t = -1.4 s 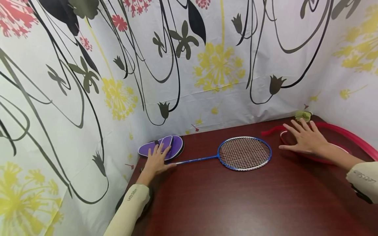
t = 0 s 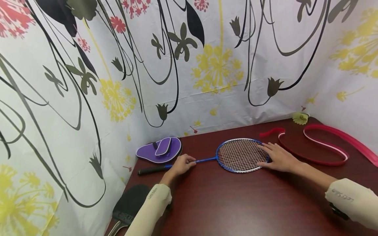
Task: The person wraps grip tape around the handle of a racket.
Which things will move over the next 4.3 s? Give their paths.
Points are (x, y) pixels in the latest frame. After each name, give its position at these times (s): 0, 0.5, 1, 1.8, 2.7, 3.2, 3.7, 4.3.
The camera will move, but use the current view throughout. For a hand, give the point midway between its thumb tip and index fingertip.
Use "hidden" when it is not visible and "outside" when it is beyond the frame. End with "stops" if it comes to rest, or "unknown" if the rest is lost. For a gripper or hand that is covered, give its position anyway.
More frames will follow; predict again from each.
blue and white badminton racket: (216, 159) (217, 158) (221, 143) (236, 119) (229, 94) (226, 85) (222, 87) (214, 87)
left hand: (199, 162) (199, 162) (205, 151) (221, 135) (228, 131) (231, 152) (233, 154) (230, 151)
right hand: (261, 155) (263, 157) (251, 144) (231, 132) (229, 109) (230, 101) (233, 108) (263, 126)

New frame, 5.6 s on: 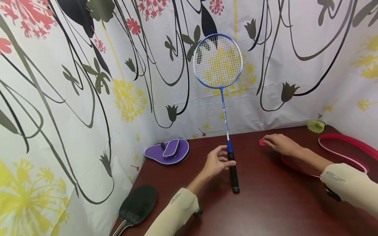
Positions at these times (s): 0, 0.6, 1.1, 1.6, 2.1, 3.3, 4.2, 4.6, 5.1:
blue and white badminton racket: (221, 89) (221, 90) (224, 88) (224, 88) (225, 87) (223, 87) (215, 87) (212, 88) (218, 86)
long red grip tape: (346, 152) (347, 158) (345, 159) (340, 160) (336, 161) (337, 162) (333, 162) (329, 161) (327, 161)
right hand: (267, 142) (254, 142) (246, 147) (238, 149) (235, 149) (236, 151) (234, 151) (237, 153) (238, 153)

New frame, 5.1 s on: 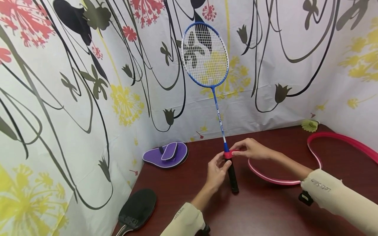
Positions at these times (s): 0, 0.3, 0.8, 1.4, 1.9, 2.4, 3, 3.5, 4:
blue and white badminton racket: (213, 88) (210, 90) (216, 88) (202, 96) (205, 94) (208, 94) (211, 93) (208, 93) (206, 94)

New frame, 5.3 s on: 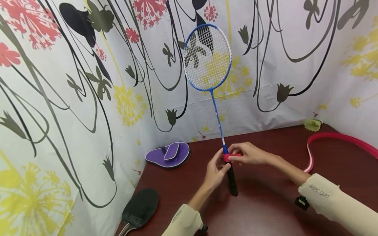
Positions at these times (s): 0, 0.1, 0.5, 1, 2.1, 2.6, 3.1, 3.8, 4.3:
blue and white badminton racket: (211, 91) (210, 92) (210, 93) (197, 98) (192, 104) (189, 102) (193, 102) (190, 107) (187, 106)
long red grip tape: (311, 156) (310, 156) (308, 154) (306, 151) (307, 147) stops
left hand: (231, 156) (231, 155) (234, 156) (233, 157) (230, 151) (228, 151) (227, 149) stops

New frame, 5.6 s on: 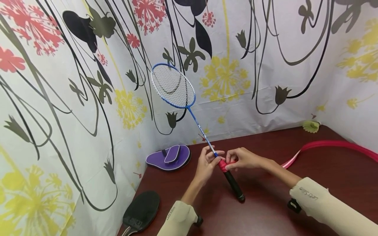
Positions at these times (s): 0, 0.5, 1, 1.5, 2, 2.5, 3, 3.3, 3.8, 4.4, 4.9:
blue and white badminton racket: (188, 108) (189, 108) (189, 109) (187, 111) (185, 110) (181, 111) (181, 111) (181, 112) (180, 112) (182, 111) (179, 116)
long red grip tape: (303, 148) (301, 148) (301, 147) (300, 147) (299, 147) (298, 147) (295, 147) (295, 148) stops

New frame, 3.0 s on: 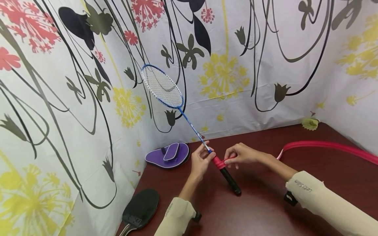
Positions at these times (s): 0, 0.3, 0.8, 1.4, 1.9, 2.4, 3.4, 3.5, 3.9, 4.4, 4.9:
long red grip tape: (294, 145) (293, 146) (294, 147) (295, 148) (294, 148) (294, 148) (294, 151) (294, 151) (292, 154) (290, 155) (289, 157)
right hand: (229, 163) (227, 164) (224, 165) (225, 167) (225, 168) (227, 165) (224, 169) stops

